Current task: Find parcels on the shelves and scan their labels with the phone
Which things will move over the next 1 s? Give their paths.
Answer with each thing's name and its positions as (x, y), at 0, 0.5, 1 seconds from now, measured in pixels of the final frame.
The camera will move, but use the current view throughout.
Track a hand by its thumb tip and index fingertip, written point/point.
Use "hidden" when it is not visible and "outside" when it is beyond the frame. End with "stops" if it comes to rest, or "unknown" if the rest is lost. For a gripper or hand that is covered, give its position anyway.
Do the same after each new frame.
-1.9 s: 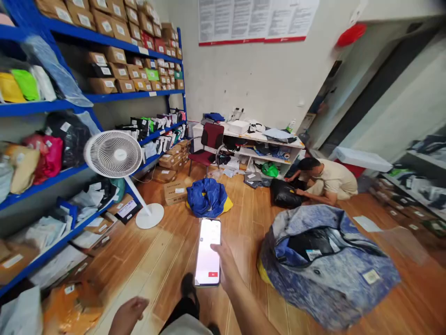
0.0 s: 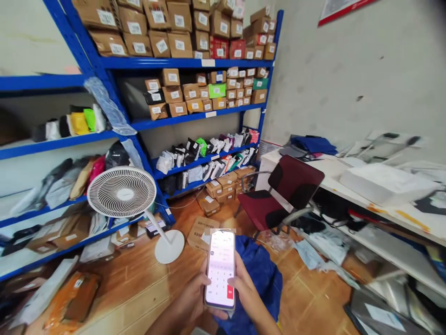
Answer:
smartphone: (221, 269) (231, 264) (234, 264)
left hand: (212, 280)/(217, 253) (225, 277)/(216, 251) (227, 291)/(219, 249)
right hand: (228, 278)/(224, 247) (242, 284)/(235, 245) (243, 266)/(238, 242)

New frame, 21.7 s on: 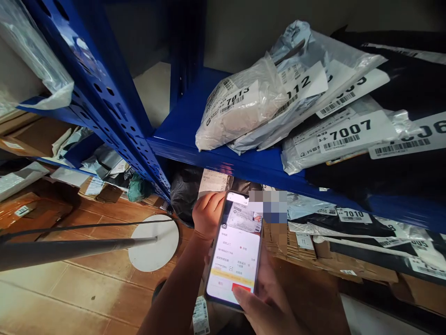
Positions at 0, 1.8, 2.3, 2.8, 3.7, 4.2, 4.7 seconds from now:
smartphone: (236, 249) (296, 268) (289, 283) (269, 300) (264, 309) (260, 310) (276, 323)
black plastic parcel with white label: (195, 191) hidden (214, 184) stops
right hand: (238, 283)/(246, 233) (317, 294)/(294, 253) (291, 280)/(286, 266) (274, 295)/(268, 277) outside/(266, 291) (263, 323)/(259, 290) (298, 328)/(277, 306)

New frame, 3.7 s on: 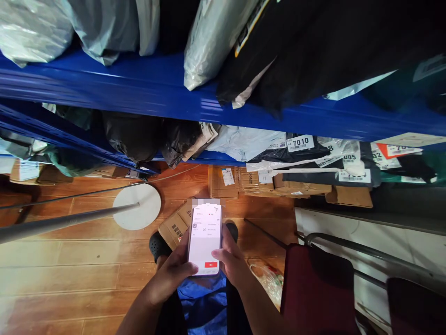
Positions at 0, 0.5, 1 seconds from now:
smartphone: (205, 238) (203, 239) (227, 241)
left hand: (195, 268)/(199, 226) (187, 262)/(202, 227) unknown
right hand: (212, 253)/(208, 225) (202, 248)/(205, 226) (242, 240)/(231, 230)

